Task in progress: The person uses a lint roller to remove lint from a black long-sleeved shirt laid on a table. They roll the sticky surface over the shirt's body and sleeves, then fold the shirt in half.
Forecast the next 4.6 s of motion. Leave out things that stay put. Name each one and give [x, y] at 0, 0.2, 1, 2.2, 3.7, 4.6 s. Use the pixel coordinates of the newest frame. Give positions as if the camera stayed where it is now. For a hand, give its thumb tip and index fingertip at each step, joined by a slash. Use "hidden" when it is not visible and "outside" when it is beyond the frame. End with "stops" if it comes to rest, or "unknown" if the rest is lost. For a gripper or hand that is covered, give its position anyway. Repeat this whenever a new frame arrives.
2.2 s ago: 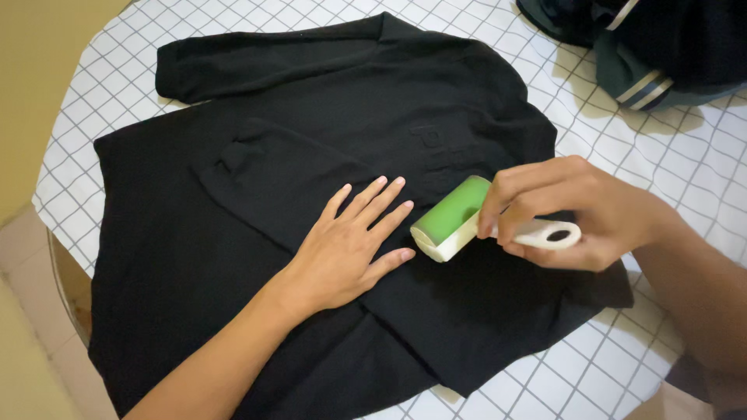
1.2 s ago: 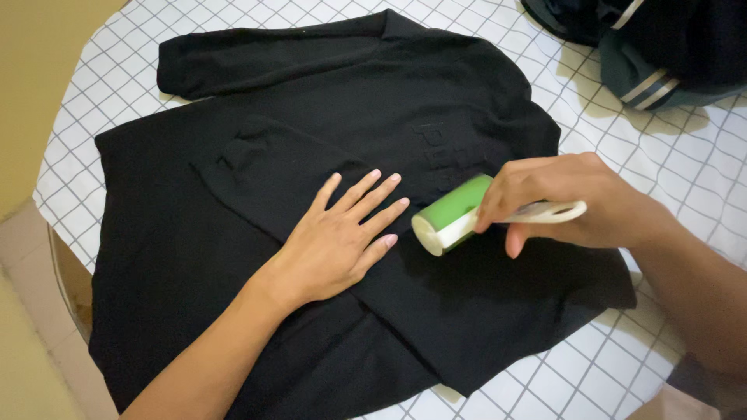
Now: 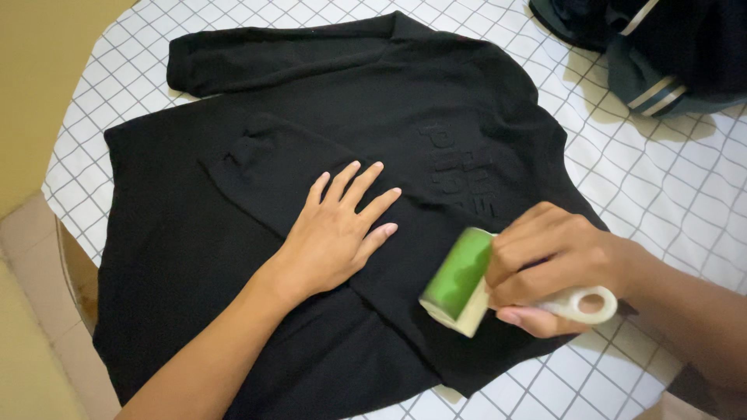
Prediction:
green lint roller with white handle: [479, 287] [453, 268] [473, 274] [430, 241] [410, 238] [467, 261]
left hand: [393, 232]/[396, 190] [392, 231]/[397, 189] [390, 233]/[397, 189] [379, 224]/[387, 180] [359, 210]/[364, 167] [358, 212]/[363, 167]
right hand: [498, 313]/[504, 307] [471, 308]/[472, 298] [482, 315]/[491, 293] [471, 294]/[453, 267] [462, 288]/[433, 258] [514, 273]/[488, 270]

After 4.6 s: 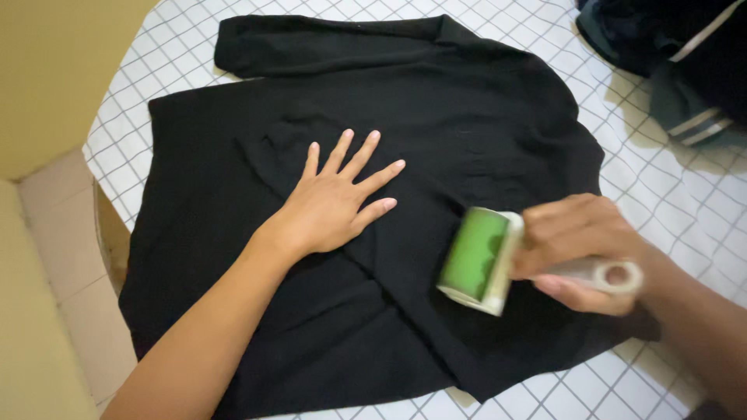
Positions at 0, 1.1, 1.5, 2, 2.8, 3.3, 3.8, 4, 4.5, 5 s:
green lint roller with white handle: [500, 264] [437, 240] [507, 266] [449, 246] [467, 255] [437, 253] [477, 216] [451, 244] [481, 221] [428, 265]
right hand: [547, 280]/[520, 275] [485, 282]/[463, 255] [556, 272]/[521, 262] [495, 280]/[473, 254] [515, 273]/[493, 261] [472, 277]/[453, 263] [503, 166]/[467, 151] [469, 201]/[442, 181] [498, 177]/[472, 161] [454, 234]/[434, 212]

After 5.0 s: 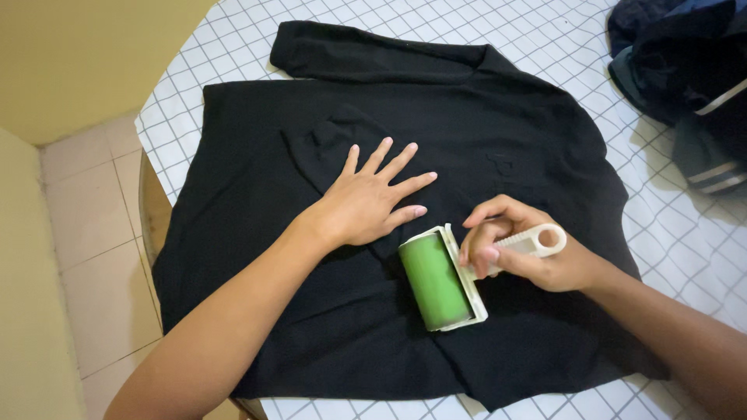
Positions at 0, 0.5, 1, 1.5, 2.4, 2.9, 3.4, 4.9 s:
green lint roller with white handle: [458, 274] [522, 234] [486, 259] [496, 258] [509, 251] [515, 252] [499, 270] [466, 298]
right hand: [487, 247]/[469, 224] [533, 187]/[517, 168] [503, 222]/[486, 204] [512, 223]/[496, 209] [522, 216]/[505, 205] [525, 226]/[507, 207] [506, 231]/[490, 223] [520, 292]/[495, 276]

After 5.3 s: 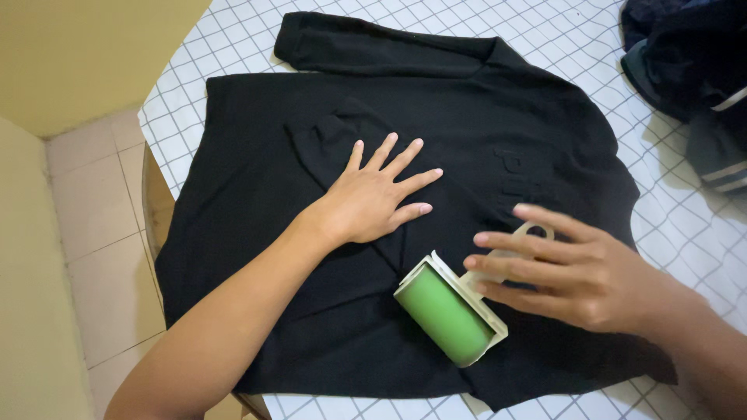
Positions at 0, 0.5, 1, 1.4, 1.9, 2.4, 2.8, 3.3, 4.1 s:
green lint roller with white handle: [462, 301] [506, 247] [437, 312] [510, 258] [477, 280] [520, 265] [518, 287] [534, 189] [597, 94]
left hand: [427, 212]/[438, 171] [428, 211]/[439, 170] [427, 212]/[438, 171] [427, 212]/[438, 172] [445, 220]/[446, 179] [436, 231]/[442, 180] [436, 218]/[436, 180] [399, 157]/[388, 117] [363, 136]/[340, 94]
right hand: [516, 302]/[492, 297] [547, 251]/[527, 241] [488, 312]/[465, 294] [574, 258]/[529, 248] [552, 274]/[502, 276] [596, 253]/[544, 257] [575, 265]/[531, 273] [575, 215]/[547, 193] [590, 138]/[598, 119]

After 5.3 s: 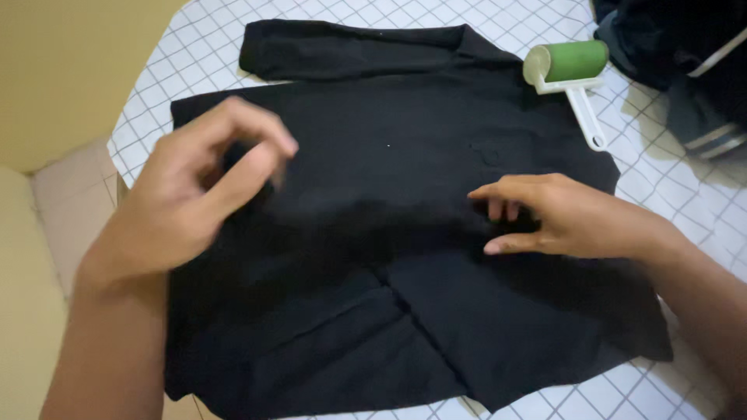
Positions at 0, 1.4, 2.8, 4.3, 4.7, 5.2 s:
black long-sleeved shirt: [391, 228] [388, 203] [387, 179] [385, 167] [392, 166] [390, 158]
left hand: [272, 165]/[286, 160] [215, 346]/[233, 304] [273, 36]/[239, 7] [170, 146]/[180, 124] [161, 121]/[146, 96] [286, 236]/[271, 164]
right hand: [489, 256]/[471, 202] [632, 212]/[613, 185] [550, 125]/[577, 104] [532, 127]/[537, 113] [538, 159]/[541, 130] [518, 223]/[512, 153]

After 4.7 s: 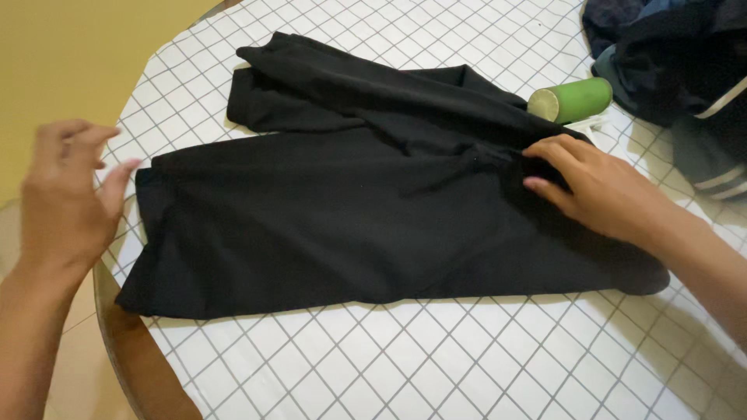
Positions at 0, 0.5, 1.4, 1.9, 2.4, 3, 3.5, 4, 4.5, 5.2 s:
green lint roller with white handle: [572, 108] [572, 108] [561, 84] [595, 27] [491, 238] [469, 221] [469, 221] [469, 221] [469, 221] [470, 229]
black long-sleeved shirt: [383, 196] [380, 188] [380, 188] [380, 188] [380, 188] [380, 188] [380, 188] [389, 196] [387, 212] [387, 212]
left hand: [142, 166]/[126, 143] [276, 277]/[259, 202] [394, 252]/[394, 181] [398, 271]/[399, 177] [392, 231]/[390, 191] [408, 251]/[399, 202] [414, 291]/[397, 189] [412, 298]/[396, 188] [402, 246]/[399, 194] [407, 224]/[403, 204]
right hand: [527, 187]/[529, 159] [511, 250]/[501, 180] [563, 119]/[583, 74] [618, 45]/[624, 29] [541, 289]/[506, 252] [494, 241]/[488, 215] [520, 211]/[536, 148] [582, 167]/[582, 148] [531, 238]/[501, 204] [498, 259]/[486, 242]

